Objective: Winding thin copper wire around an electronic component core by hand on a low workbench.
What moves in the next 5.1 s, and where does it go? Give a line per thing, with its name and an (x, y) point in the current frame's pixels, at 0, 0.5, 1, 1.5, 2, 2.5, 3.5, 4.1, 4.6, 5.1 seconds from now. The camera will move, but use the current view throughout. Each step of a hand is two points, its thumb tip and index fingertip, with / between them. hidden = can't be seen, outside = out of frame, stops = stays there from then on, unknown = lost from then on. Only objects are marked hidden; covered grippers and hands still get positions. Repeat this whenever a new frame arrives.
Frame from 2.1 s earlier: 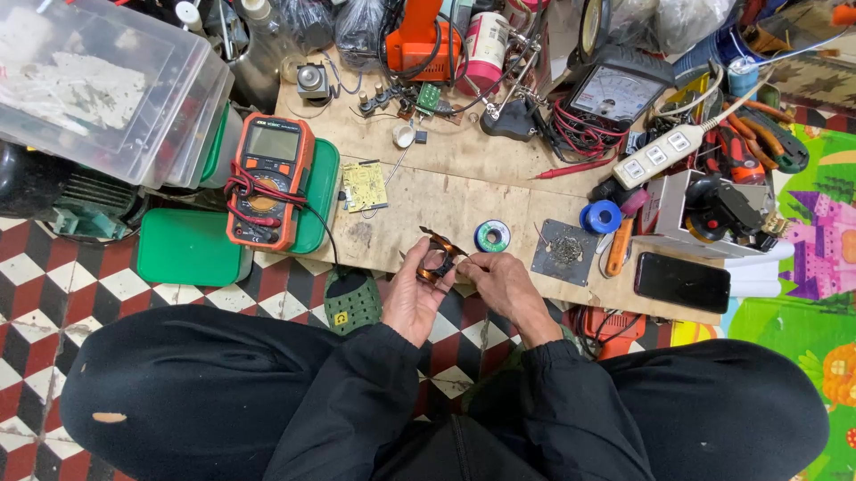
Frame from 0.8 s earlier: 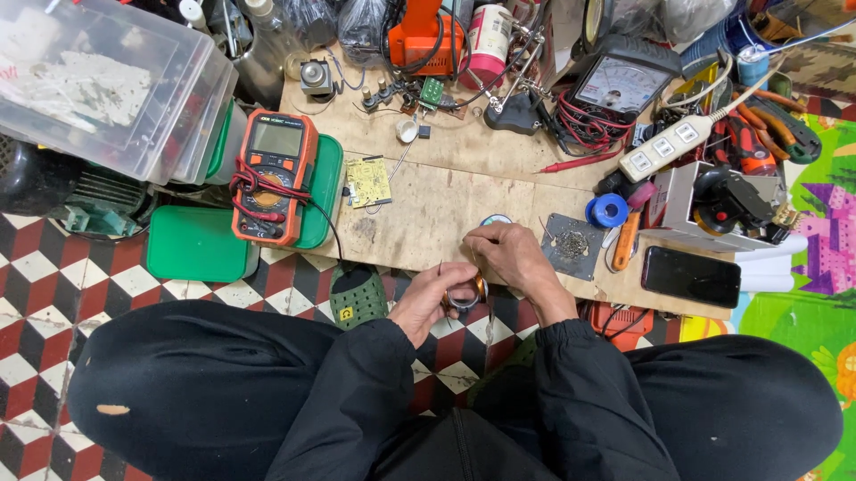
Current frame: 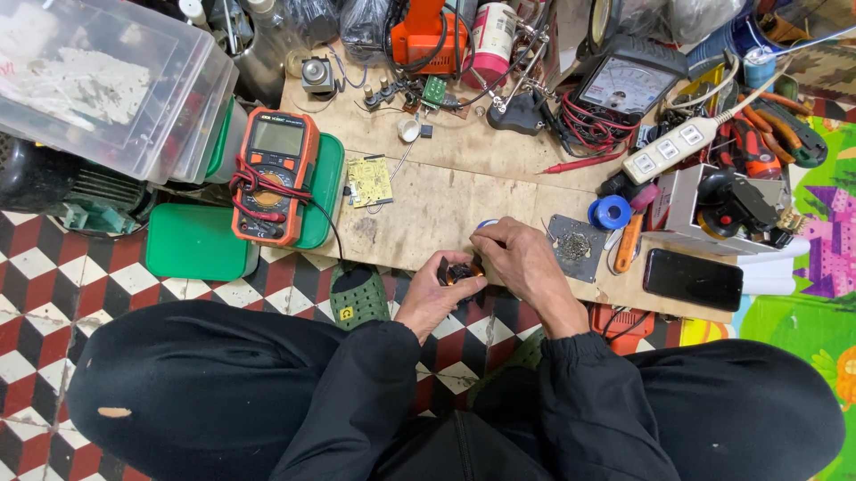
black ring-shaped core with copper wire windings: (459, 274) (448, 263) (449, 262) (448, 261) (448, 258) (421, 237) (441, 164) (447, 98) (444, 106) (455, 125)
left hand: (486, 283)/(469, 262) (473, 266)/(454, 254) (462, 252)/(448, 245) (458, 250)/(447, 240) (461, 249)/(447, 242) (436, 222)/(411, 222) (461, 142)/(435, 148) (464, 42)/(441, 67) (440, 60)/(431, 77) (434, 82)/(453, 91)
right hand: (478, 240)/(468, 238) (484, 258)/(477, 261) (480, 267)/(477, 275) (479, 268)/(475, 274) (476, 270)/(473, 276) (468, 272)/(457, 274) (502, 183)/(491, 136) (517, 145)/(491, 124) (498, 161)/(472, 130) (504, 149)/(479, 112)

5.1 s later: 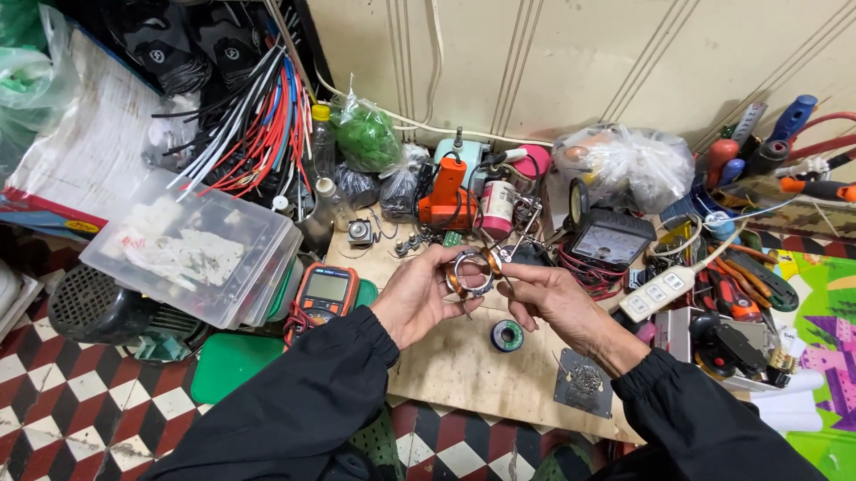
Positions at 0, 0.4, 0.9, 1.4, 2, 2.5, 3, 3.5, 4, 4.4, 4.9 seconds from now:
black ring-shaped core with copper wire windings: (471, 273) (472, 271) (463, 279) (469, 266) (474, 287) (486, 340) (478, 333) (455, 298) (453, 285) (457, 284) (465, 289)
left hand: (456, 247)/(468, 250) (446, 242)/(452, 234) (479, 250)/(477, 264) (483, 282)/(466, 271) (492, 314)/(479, 275) (482, 373)/(500, 319) (472, 368)/(484, 310) (460, 328)/(460, 278) (459, 314)/(455, 267) (473, 314)/(458, 269) (485, 317)/(473, 277)
right hand: (507, 289)/(487, 263) (503, 285)/(488, 261) (499, 284)/(485, 265) (500, 283)/(485, 263) (501, 291)/(485, 286) (500, 288)/(490, 289) (501, 290)/(494, 292) (494, 315)/(486, 331) (496, 328)/(490, 345) (496, 328)/(492, 345) (498, 323)/(489, 333)

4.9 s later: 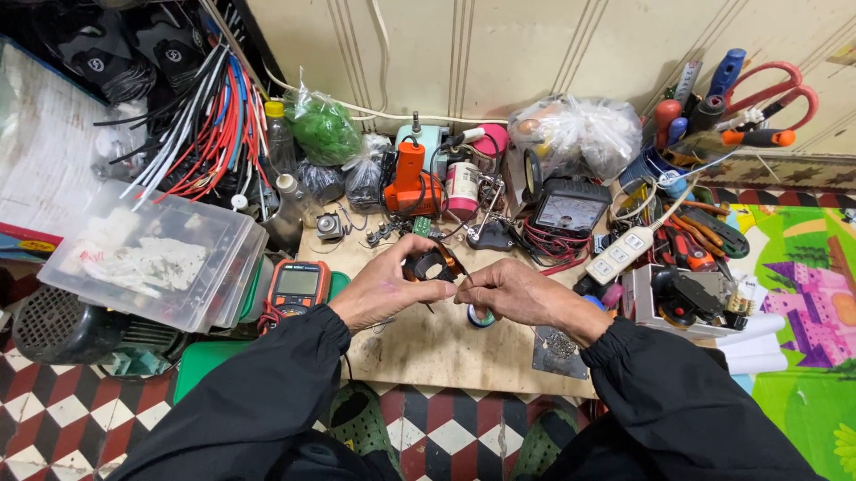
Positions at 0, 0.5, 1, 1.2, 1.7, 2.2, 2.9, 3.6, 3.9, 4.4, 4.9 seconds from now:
black ring-shaped core with copper wire windings: (429, 267) (430, 268) (462, 305) (463, 312) (447, 311) (441, 311) (434, 302) (424, 283) (419, 278) stops
left hand: (450, 292)/(438, 256) (451, 291)/(439, 251) (469, 342)/(470, 278) (459, 346)/(471, 287) (434, 340)/(452, 290) (423, 337)/(444, 295) (420, 329)/(437, 282) (424, 312)/(421, 263) (425, 303)/(416, 258) (432, 298)/(412, 259) (435, 298)/(414, 268)
right hand: (467, 298)/(459, 309) (471, 292)/(467, 307) (474, 281)/(470, 295) (471, 276)/(460, 284) (471, 271)/(462, 279) (474, 269)/(466, 278) (469, 292)/(478, 313) (464, 313)/(480, 332) stops

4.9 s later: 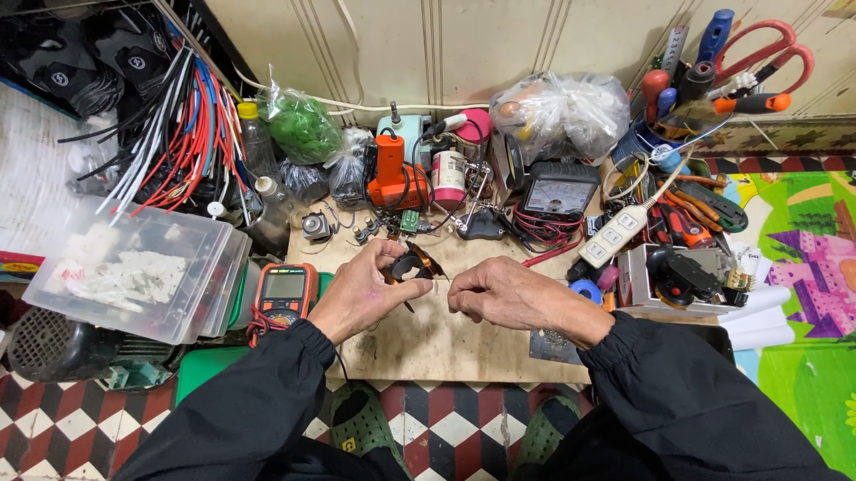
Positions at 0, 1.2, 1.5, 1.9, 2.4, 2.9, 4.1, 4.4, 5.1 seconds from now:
black ring-shaped core with copper wire windings: (409, 267) (413, 277) (412, 274) (411, 272) (414, 276) (415, 278) (401, 267) (403, 270) (442, 310)
left hand: (424, 289)/(403, 260) (396, 248)/(427, 273) (394, 246)/(422, 275) (391, 244)/(419, 276) (385, 247)/(419, 266) (391, 254)/(426, 266) (375, 238)/(413, 261) (378, 241)/(420, 263) (453, 333)/(447, 292)
right hand: (457, 303)/(477, 320) (462, 283)/(466, 301) (464, 278)/(463, 296) (464, 278)/(464, 298) (461, 279)/(464, 300) (459, 283)/(467, 302) (468, 280)/(450, 288) (468, 278)/(449, 286) (459, 263)/(450, 270)

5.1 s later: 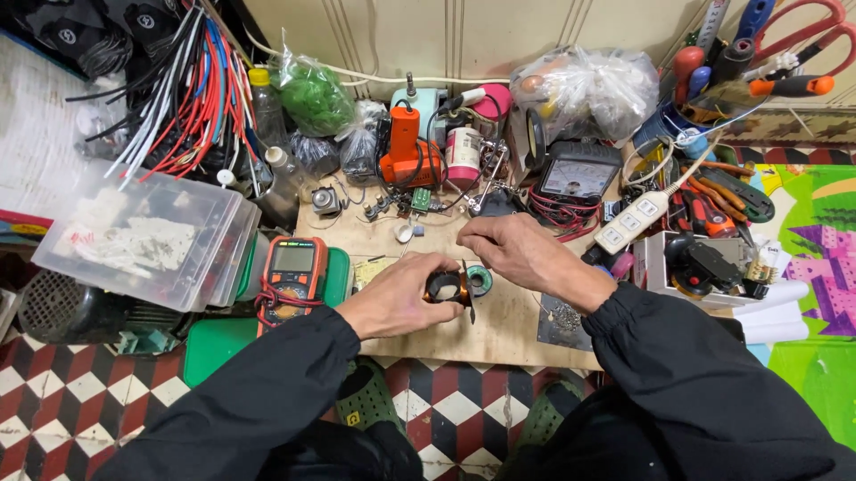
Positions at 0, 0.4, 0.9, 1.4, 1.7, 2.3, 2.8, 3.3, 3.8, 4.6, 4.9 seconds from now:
black ring-shaped core with copper wire windings: (448, 287) (447, 277) (441, 289) (457, 299) (462, 301) (456, 306) (480, 322) (488, 336) (493, 347) (489, 339) (488, 339)
left hand: (459, 310)/(454, 270) (454, 297)/(443, 253) (468, 294)/(430, 273) (473, 294)/(455, 288) (456, 286)/(453, 287) (441, 292)/(447, 290) (481, 316)/(464, 283) (491, 317)/(489, 305) (484, 312)/(497, 322) (518, 356)/(500, 325) (510, 355)/(494, 328)
right hand: (468, 240)/(459, 247) (469, 264)/(479, 278) (468, 285)/(467, 291) (467, 282)/(461, 282) (472, 286)/(472, 286) (489, 295)/(487, 297) (497, 289)/(496, 293) (497, 289)/(499, 296) (499, 301)/(500, 310) (497, 308)/(500, 314) (492, 313)/(499, 319)

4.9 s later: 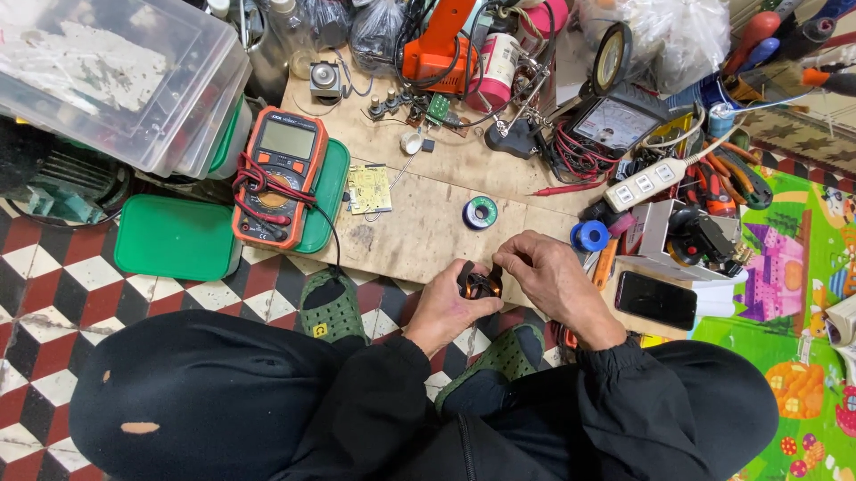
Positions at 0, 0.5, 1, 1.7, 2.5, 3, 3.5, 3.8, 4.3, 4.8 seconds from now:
black ring-shaped core with copper wire windings: (479, 282) (473, 277) (466, 270) (459, 261) (478, 266) (452, 253) (455, 257) (451, 256) (445, 260) (454, 266)
left hand: (502, 304)/(485, 272) (502, 298)/(482, 271) (493, 287)/(473, 261) (492, 264)/(465, 244) (493, 271)/(496, 256) (479, 255)/(451, 236) (464, 243)/(446, 239) (456, 238)/(440, 238) (444, 238)/(436, 243) (446, 238)/(446, 249)
right hand: (498, 258)/(502, 266) (506, 266)/(510, 272) (504, 277)/(509, 286) (501, 274)/(500, 284) (497, 277)/(501, 286) (496, 277)/(498, 285) (493, 280)/(494, 288) (490, 281)/(489, 289) (488, 283)/(487, 291) (481, 275)/(475, 283)

